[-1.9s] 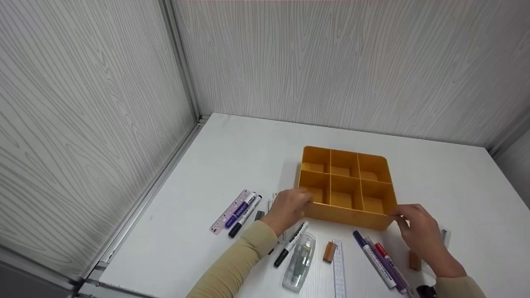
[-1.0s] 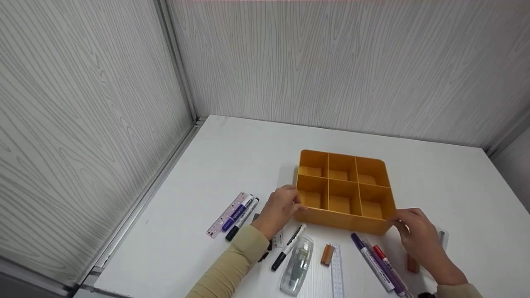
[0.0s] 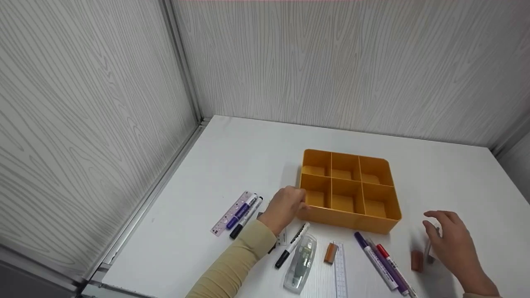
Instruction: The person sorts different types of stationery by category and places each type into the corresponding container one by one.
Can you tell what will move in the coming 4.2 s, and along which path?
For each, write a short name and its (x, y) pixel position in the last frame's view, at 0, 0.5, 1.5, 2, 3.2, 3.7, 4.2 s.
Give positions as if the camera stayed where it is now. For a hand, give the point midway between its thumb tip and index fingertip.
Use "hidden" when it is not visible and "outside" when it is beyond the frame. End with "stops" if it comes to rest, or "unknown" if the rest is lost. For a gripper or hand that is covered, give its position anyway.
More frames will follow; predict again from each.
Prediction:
clear plastic compass case: (431, 247) (431, 247) (430, 226) (429, 216) (377, 209) (373, 204) (372, 205)
right hand: (419, 216) (430, 235) unknown

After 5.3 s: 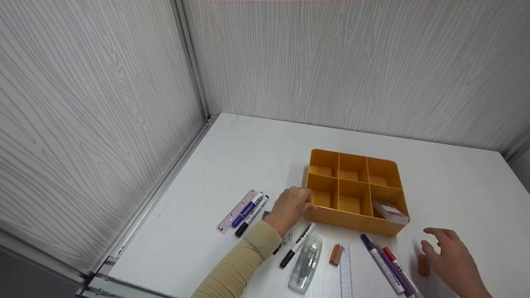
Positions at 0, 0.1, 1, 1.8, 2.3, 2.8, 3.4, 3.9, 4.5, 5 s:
brown eraser: (423, 265) (423, 265) (424, 262) (425, 218) hidden hidden (348, 201) hidden hidden (344, 206)
right hand: (418, 233) (414, 240) (405, 260) (412, 213) (375, 199) (349, 198) (339, 198) (337, 204) (335, 200) (345, 195)

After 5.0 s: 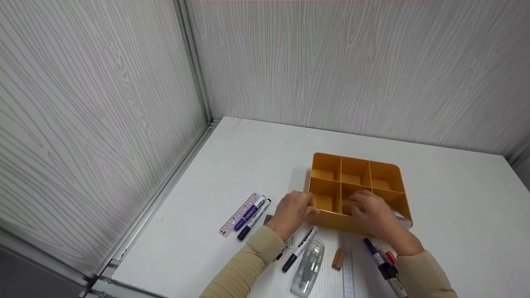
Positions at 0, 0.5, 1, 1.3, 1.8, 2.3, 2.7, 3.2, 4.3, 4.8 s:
red-capped white marker: (392, 258) (392, 258) (392, 258) (392, 258) (392, 258) (402, 272) (406, 267) (406, 260) (354, 217) (330, 207)
right hand: (348, 199) (386, 204) (418, 240) (409, 267) (405, 278) (406, 278) (406, 272) (408, 264) (354, 217) (330, 206)

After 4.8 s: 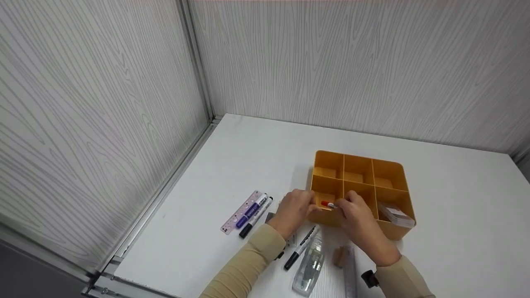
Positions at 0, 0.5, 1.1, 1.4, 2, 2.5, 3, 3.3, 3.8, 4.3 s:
right hand: (332, 204) (325, 204) (322, 203) (320, 203) (332, 205) (332, 206) (335, 207) (346, 209) (367, 228) (393, 258)

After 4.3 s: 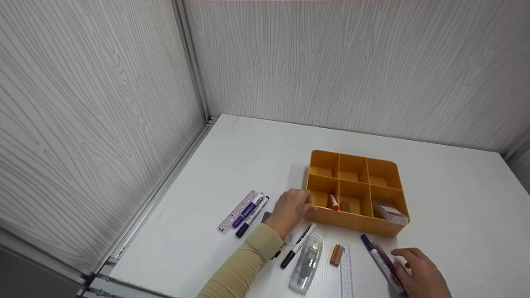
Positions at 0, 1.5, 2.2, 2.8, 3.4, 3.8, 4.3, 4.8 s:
purple pen with clear cap: (388, 262) (396, 255) (379, 234) (346, 202) (330, 199) (323, 203) stops
right hand: (387, 255) (402, 265) (386, 244) (350, 211) (330, 201) (319, 198) (318, 204) (320, 203)

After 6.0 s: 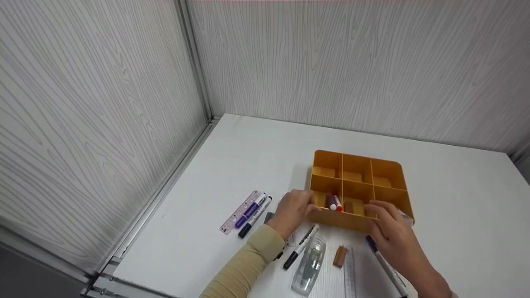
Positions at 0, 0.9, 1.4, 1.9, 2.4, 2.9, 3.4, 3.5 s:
purple-capped white marker: (387, 266) (387, 266) (385, 261) (382, 258) (382, 251) (368, 220) (343, 206) (342, 205)
right hand: (362, 211) (384, 257) (386, 271) (387, 270) (386, 258) (374, 230) (352, 209) (351, 207)

